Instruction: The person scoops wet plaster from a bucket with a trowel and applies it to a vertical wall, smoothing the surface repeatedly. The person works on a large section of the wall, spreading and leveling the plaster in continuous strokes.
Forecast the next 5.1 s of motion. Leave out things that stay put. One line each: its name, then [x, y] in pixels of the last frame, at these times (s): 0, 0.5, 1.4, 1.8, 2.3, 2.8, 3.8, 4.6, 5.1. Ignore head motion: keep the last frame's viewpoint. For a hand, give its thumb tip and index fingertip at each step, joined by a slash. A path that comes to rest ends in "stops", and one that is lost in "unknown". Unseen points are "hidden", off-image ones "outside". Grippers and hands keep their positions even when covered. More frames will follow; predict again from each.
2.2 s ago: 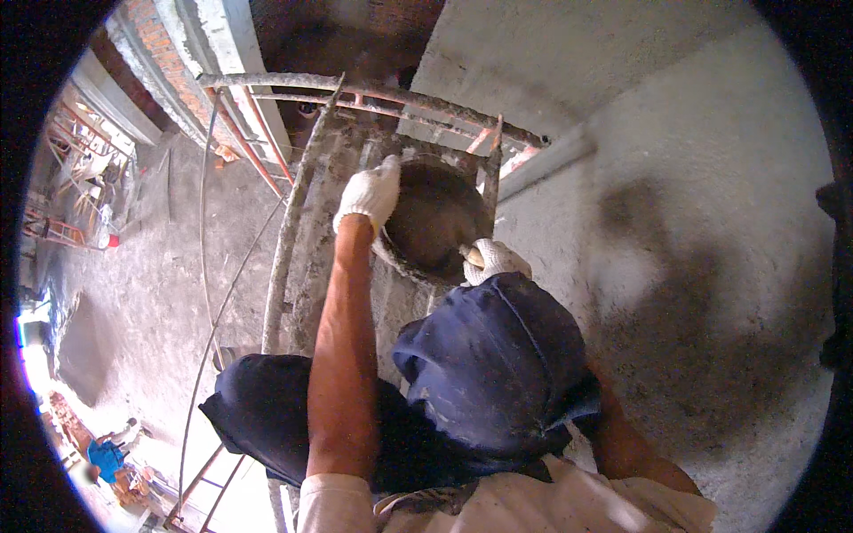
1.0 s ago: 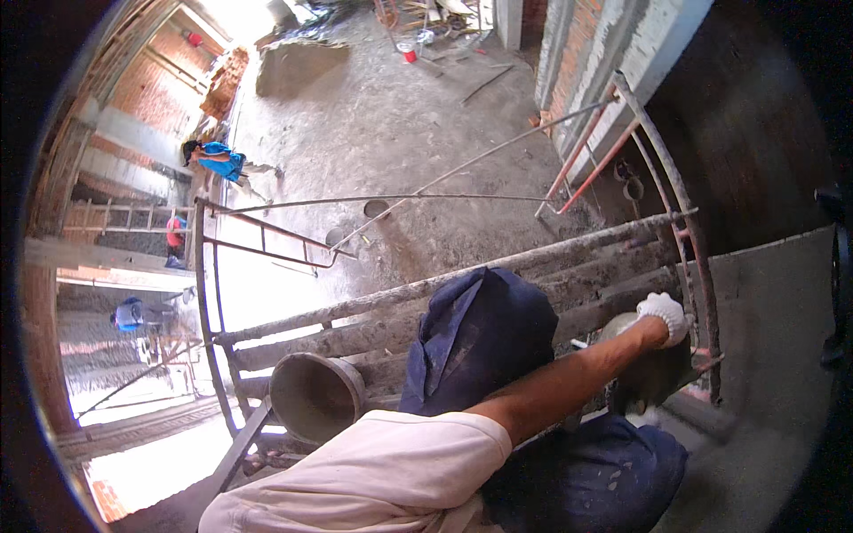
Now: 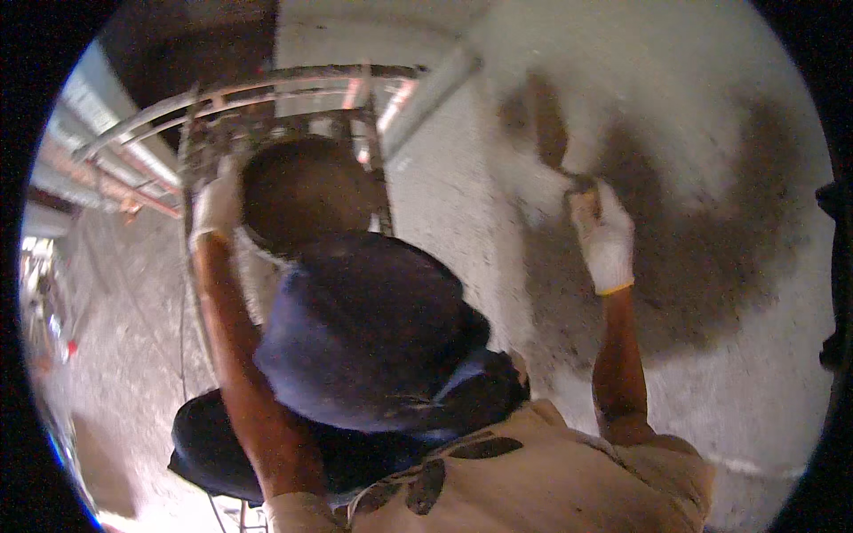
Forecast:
dark plaster bucket: [308, 196] [313, 198] [314, 188] [329, 188] [333, 185] [302, 187] [300, 193] [326, 188] [304, 197]
pointed metal trowel: [553, 136] [360, 214] [658, 171] [549, 157] [369, 163] [688, 123] [316, 164] [378, 162] [343, 212]
left hand: [232, 162]/[230, 167] [258, 145]/[262, 173] [241, 148]/[240, 166] [282, 134]/[280, 156] [274, 137]/[271, 159] [226, 160]/[233, 180] [229, 161]/[240, 175] [263, 165]/[261, 175] [244, 179]/[246, 181]
right hand: [571, 204]/[576, 196] [361, 222]/[374, 210] [649, 184]/[650, 189] [378, 191]/[382, 181] [427, 189]/[440, 181] [651, 133]/[642, 131] [376, 177]/[388, 160] [432, 176]/[441, 171] [348, 227]/[355, 207]

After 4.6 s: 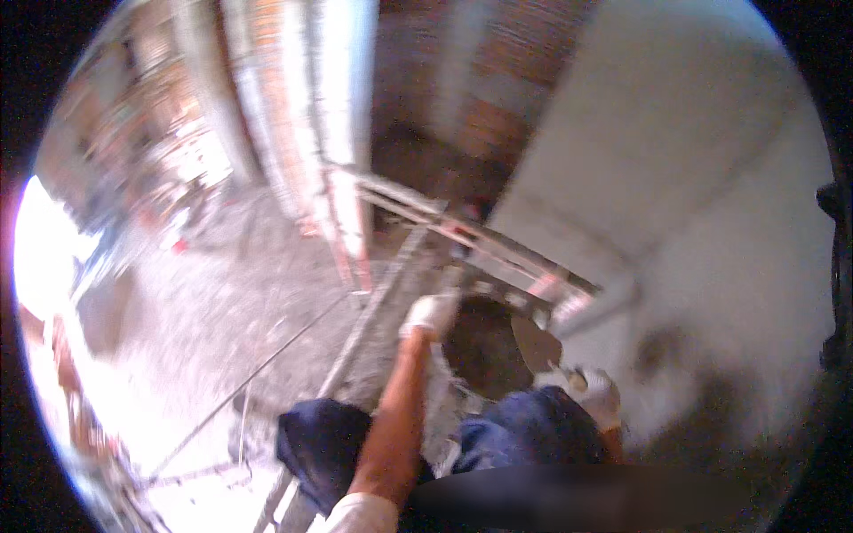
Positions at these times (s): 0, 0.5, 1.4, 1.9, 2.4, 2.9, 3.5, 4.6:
dark plaster bucket: [489, 346] [470, 343] [461, 340] [467, 337] [453, 330] [453, 332] [452, 340] [456, 351]
pointed metal trowel: [538, 349] [496, 371] [520, 335] [490, 360] [519, 359] [554, 358] [508, 300] [524, 402]
left hand: [456, 301]/[448, 306] [436, 300]/[435, 302] [425, 279]/[419, 296] [434, 279]/[426, 300] [406, 277]/[410, 293] [406, 280]/[412, 289] [424, 352]/[430, 357] [423, 369]/[426, 369]
right hand: [570, 377]/[577, 376] [494, 384]/[506, 373] [557, 367]/[559, 367] [492, 375]/[503, 376] [752, 332]/[742, 334] [556, 415]/[564, 417] [514, 351]/[525, 347] [579, 453]/[590, 448]

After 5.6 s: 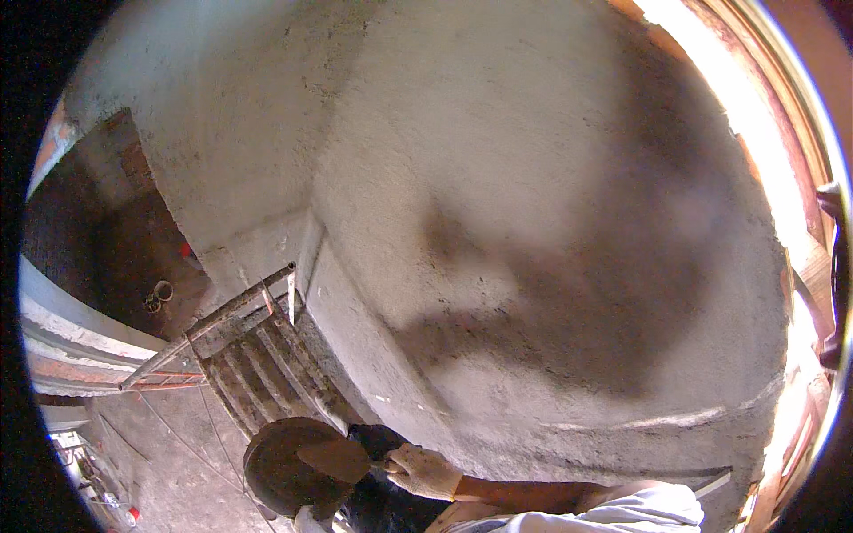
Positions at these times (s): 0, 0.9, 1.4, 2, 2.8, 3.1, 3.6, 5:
dark plaster bucket: [299, 468] [331, 440] [330, 423] [319, 440] [308, 436] [307, 439] [323, 428] [321, 429]
pointed metal trowel: [341, 460] [362, 427] [354, 420] [516, 224] [328, 421] [332, 421] [338, 421] [333, 433]
left hand: [305, 503]/[311, 498] [324, 489]/[320, 481] [328, 471]/[321, 464] [323, 486]/[313, 479] [312, 481]/[305, 472] [307, 487]/[304, 480] [322, 478]/[311, 468] [319, 475]/[307, 467]
right hand: [388, 475]/[393, 464] [414, 421]/[410, 409] [414, 420]/[419, 404] [524, 289]/[528, 283] [400, 414]/[388, 403] [497, 272]/[500, 275] [380, 411]/[372, 404] [385, 424]/[384, 416]

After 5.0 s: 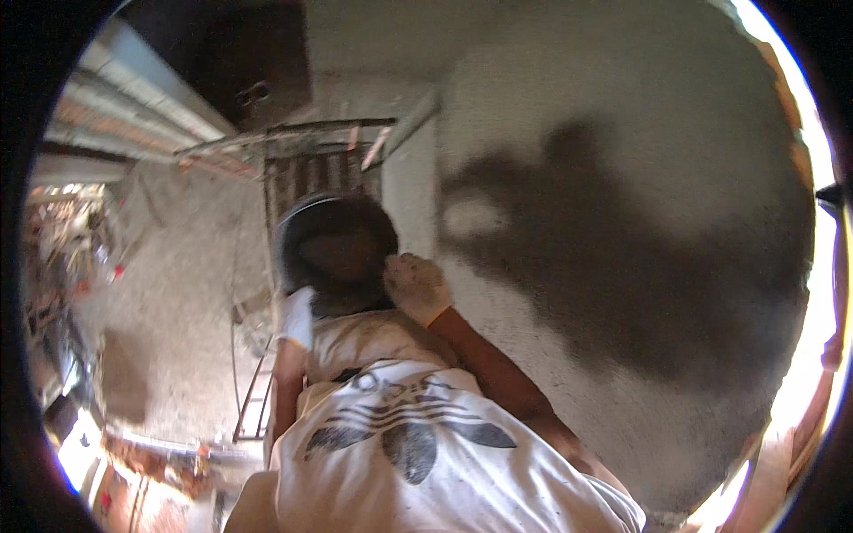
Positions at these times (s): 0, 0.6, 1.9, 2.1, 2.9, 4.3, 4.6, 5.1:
pointed metal trowel: [344, 257] [589, 204] [502, 177] [358, 254] [583, 226] [554, 196] [356, 252] [417, 148]
left hand: [308, 287]/[303, 277] [297, 286]/[298, 279] [304, 286]/[301, 276] [311, 279]/[308, 271] [298, 275]/[301, 268] [298, 274]/[298, 266] [315, 275]/[313, 266] [300, 271]/[306, 265]
right hand: [388, 275]/[392, 270] [549, 235]/[555, 237] [497, 240]/[506, 242] [403, 264]/[410, 260] [559, 233]/[562, 231] [543, 282]/[547, 276] [388, 262]/[391, 256] [486, 239]/[478, 225]

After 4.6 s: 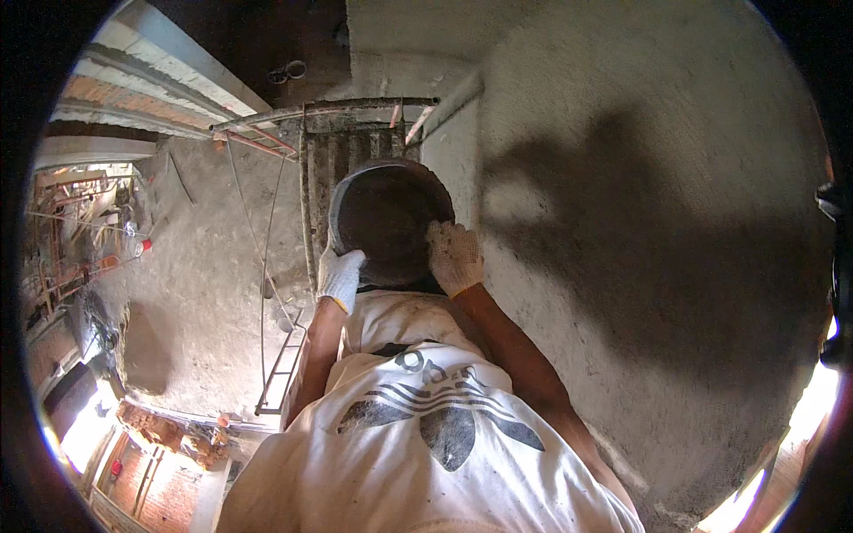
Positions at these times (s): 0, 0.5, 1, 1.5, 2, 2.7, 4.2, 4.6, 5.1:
dark plaster bucket: [391, 223] [374, 220] [388, 225] [396, 225] [376, 226] [396, 232] [373, 228] [373, 226] [418, 183]
pointed metal trowel: [403, 229] [484, 125] [513, 210] [397, 229] [701, 248] [402, 242] [383, 208] [786, 139] [447, 190]
left hand: [358, 251]/[356, 242] [342, 246]/[348, 240] [358, 253]/[357, 252] [362, 262]/[360, 256] [341, 254]/[341, 246] [358, 265]/[353, 251] [342, 255]/[338, 242] [341, 256]/[335, 240] [376, 208]/[376, 190]
right hand: [435, 240]/[438, 235] [550, 222]/[540, 208] [540, 275]/[545, 265] [442, 261]/[450, 258] [664, 252]/[676, 248] [436, 254]/[441, 250] [454, 246]/[469, 236] [744, 152]/[742, 151] [473, 231]/[480, 214]

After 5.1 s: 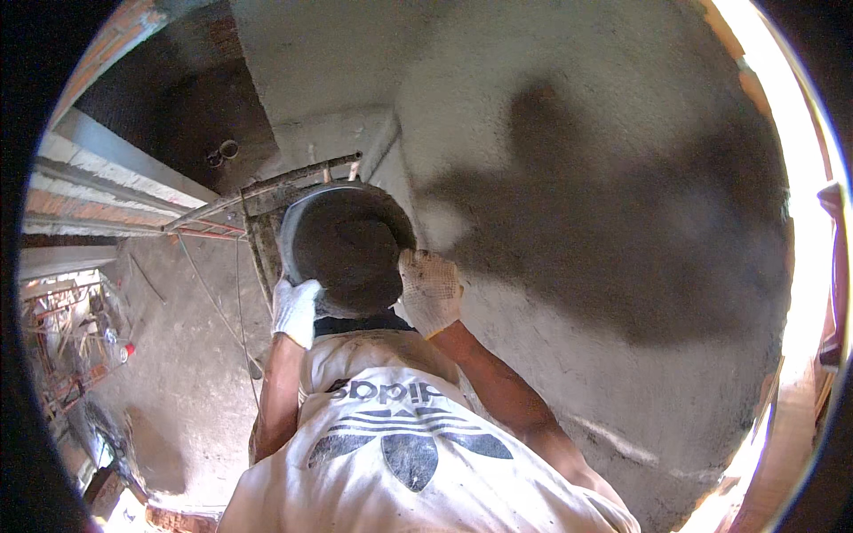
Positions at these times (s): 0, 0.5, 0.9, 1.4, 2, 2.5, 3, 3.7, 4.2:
dark plaster bucket: [346, 251] [305, 206] [272, 211] [334, 162] [268, 195] [315, 162] [274, 176] [320, 156] [282, 177]
pointed metal trowel: [371, 251] [311, 206] [512, 138] [325, 167] [322, 167] [320, 167] [423, 95] [314, 159] hidden
left hand: [316, 284]/[312, 267] [271, 244]/[272, 233] [241, 240]/[240, 233] [292, 193]/[291, 199] [240, 221]/[240, 218] [274, 191]/[275, 190] [242, 207]/[240, 199] [284, 183]/[273, 188] [251, 207]/[249, 202]
right hand: [403, 280]/[406, 264] [376, 232]/[386, 217] [492, 154]/[499, 155] [372, 195]/[373, 178] [523, 129]/[525, 142] [358, 178]/[361, 169] [418, 99]/[423, 114] [354, 179]/[364, 175] [476, 95]/[485, 91]

